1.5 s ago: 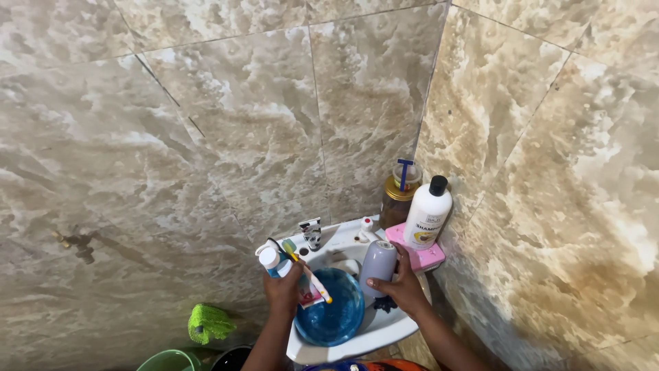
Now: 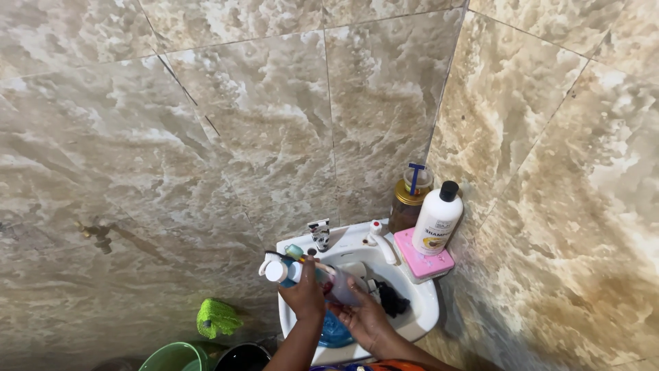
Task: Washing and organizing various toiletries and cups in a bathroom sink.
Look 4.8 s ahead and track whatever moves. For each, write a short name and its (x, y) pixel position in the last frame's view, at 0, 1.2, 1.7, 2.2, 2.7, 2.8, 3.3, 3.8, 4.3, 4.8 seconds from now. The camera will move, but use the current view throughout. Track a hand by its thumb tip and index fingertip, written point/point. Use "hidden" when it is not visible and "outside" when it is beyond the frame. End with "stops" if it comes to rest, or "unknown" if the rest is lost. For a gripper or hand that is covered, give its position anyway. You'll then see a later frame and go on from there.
toothbrushes and toothpaste tubes: (286, 270) (319, 265) (327, 275) (315, 279) (275, 309) (278, 310) (280, 326) (274, 335) stops
grey plastic toothbrush cup: (341, 286) (325, 287) (327, 297) (313, 302) (275, 331) (278, 332) (284, 345) (280, 354) stops
white mug-shaped lid with handle: (354, 271) (354, 271) (354, 271) (354, 271) (354, 271) (354, 271) (354, 271) (349, 266) (353, 256) (360, 253)
left hand: (309, 259)/(305, 258) (349, 294)/(320, 260) (346, 301)/(323, 266) (334, 307)/(311, 268) (301, 327)/(265, 294) (303, 329)/(269, 296) (309, 344)/(270, 310) (307, 350)/(269, 319) stops
right hand: (354, 280)/(343, 283) (349, 284)/(330, 298) (352, 270)/(350, 253) (357, 250)/(344, 239) (380, 292)/(375, 281) (371, 285)/(369, 274) (350, 269)/(363, 263) (345, 270)/(362, 260) (348, 266)/(360, 243) (380, 243)/(369, 248)

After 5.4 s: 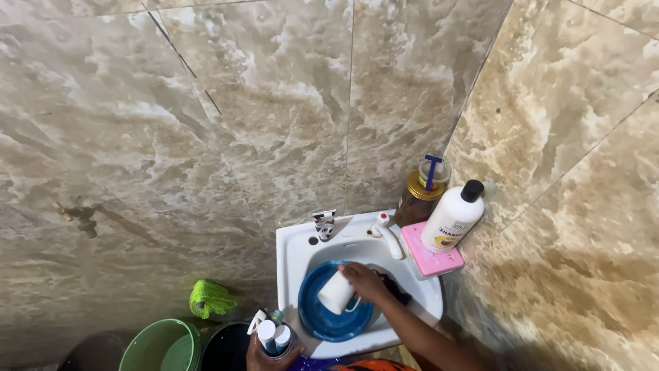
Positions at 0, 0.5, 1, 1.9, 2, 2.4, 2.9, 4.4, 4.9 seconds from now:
white mug-shaped lid with handle: (338, 292) (335, 314) (337, 297) (332, 295) (332, 294) (331, 297) (329, 298) (340, 311) (337, 289)
right hand: (343, 265)/(342, 276) (325, 289)/(329, 288) (349, 324)/(322, 295) (341, 283)/(333, 283) (341, 280)/(331, 286) (334, 287)/(328, 285) (341, 295)/(343, 275) (326, 306)/(330, 289) (327, 309)/(329, 289)

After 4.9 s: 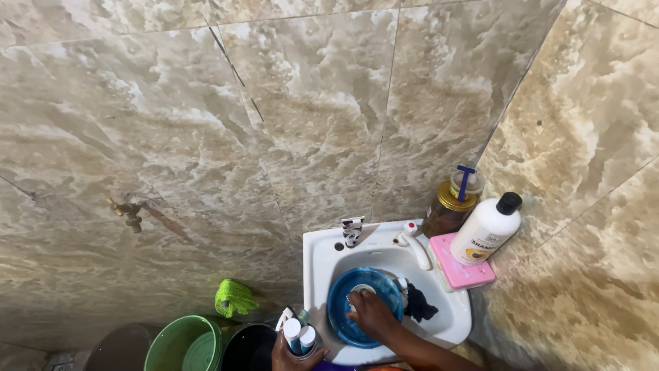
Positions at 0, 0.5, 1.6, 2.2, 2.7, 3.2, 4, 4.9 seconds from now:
white mug-shaped lid with handle: (359, 297) (356, 298) (366, 311) (359, 312) (353, 312) (355, 309) (367, 306) (365, 300)
left hand: (326, 349)/(291, 312) (326, 348)/(295, 314) (329, 353)/(294, 312) (331, 353)/(298, 318) (326, 356)/(294, 318) (323, 355)/(292, 315) (324, 354)/(296, 316) (326, 355)/(304, 320)
right hand: (347, 316)/(351, 296) (362, 321)/(361, 317) (373, 324)/(373, 314) (346, 300)/(370, 300) (342, 318)/(351, 295) (339, 312)/(365, 284) (380, 324)/(365, 290) (372, 315)/(359, 269)

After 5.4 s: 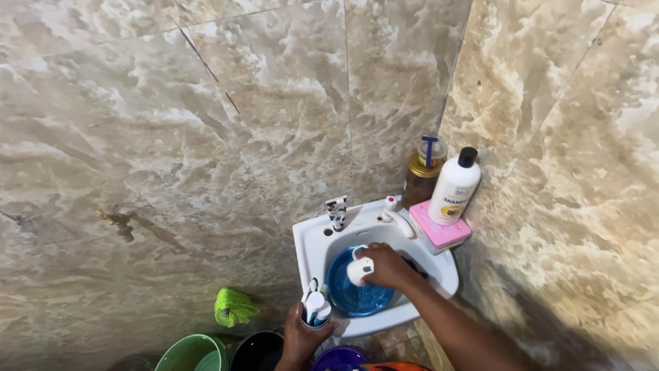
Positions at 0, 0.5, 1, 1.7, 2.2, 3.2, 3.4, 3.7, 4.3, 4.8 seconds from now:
grey plastic toothbrush cup: (315, 323) (318, 322) (323, 323) (322, 317) (322, 318) hidden hidden hidden (309, 261) (302, 250)
white mug-shaped lid with handle: (360, 269) (356, 260) (333, 280) (328, 298) (327, 301) (321, 311) (321, 315) (320, 314) (305, 241) (299, 230)
left hand: (335, 325)/(313, 303) (335, 324)/(312, 296) (338, 326)/(320, 294) (345, 327)/(315, 283) (347, 327)/(321, 292) (342, 329)/(324, 297) (341, 331)/(322, 302) (336, 327)/(318, 296) (329, 256)/(302, 239) (322, 243)/(292, 230)
right hand: (364, 281)/(356, 254) (356, 265)/(356, 242) (334, 283)/(318, 255) (334, 312)/(316, 285) (329, 310)/(316, 290) (336, 336)/(315, 312) (335, 337)/(312, 316) (328, 335)/(306, 307) (417, 328)/(420, 317) (435, 331)/(436, 319)

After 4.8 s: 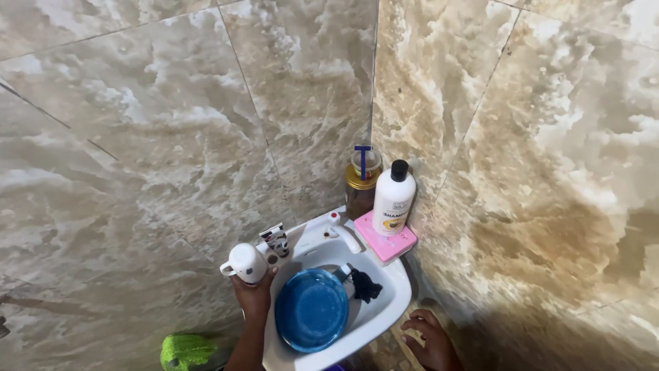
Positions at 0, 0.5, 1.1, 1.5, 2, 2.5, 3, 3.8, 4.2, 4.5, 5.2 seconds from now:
grey plastic toothbrush cup: (254, 279) (252, 277) (254, 266) (257, 264) (252, 264) stops
white mug-shaped lid with handle: (246, 261) (245, 259) (245, 248) (248, 246) (240, 247) stops
dark cleaning cloth: (366, 285) (366, 285) (362, 279) (361, 285) (358, 278) (339, 273) (354, 270) (306, 239) (313, 236) (318, 230) (333, 251)
left hand: (275, 268)/(240, 260) (273, 270)/(244, 262) (276, 260)/(243, 254) (278, 259)/(244, 252) (277, 316)/(252, 306) (290, 328)/(273, 309) (287, 334)/(271, 306) (291, 342)/(274, 313) (294, 343)/(278, 318) (296, 345)/(279, 320) (297, 341)/(284, 321)
right hand: (403, 339)/(403, 326) (385, 320)/(384, 312) (361, 306)/(359, 298) (358, 299)/(354, 288) (363, 290)/(356, 275) (347, 282)/(336, 267) (360, 290)/(347, 270) (316, 241)/(308, 237) (318, 251)/(317, 249) (321, 244)/(319, 242) (331, 229)/(334, 227)

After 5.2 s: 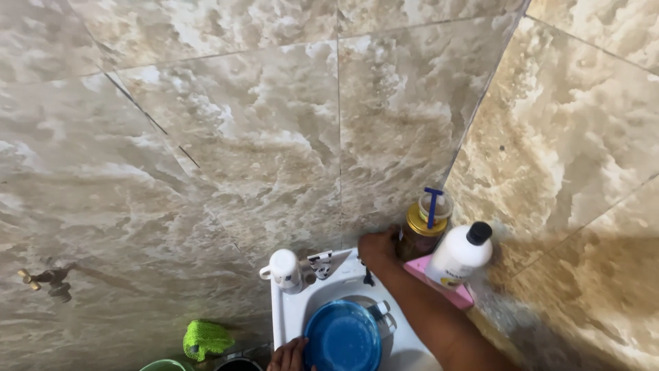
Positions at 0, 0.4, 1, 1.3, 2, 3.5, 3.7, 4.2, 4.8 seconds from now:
dark cleaning cloth: (369, 275) (359, 249) (351, 261) (356, 275) (376, 249) (382, 257) (385, 265) (390, 271) (368, 272)
right hand: (369, 249)/(372, 247) (362, 259)/(368, 259) (362, 271)/(360, 256) (362, 282)/(364, 275) (374, 254)/(375, 253) (381, 272)/(379, 263) (382, 284)/(377, 274) (389, 297)/(381, 289) (373, 279)/(369, 258)

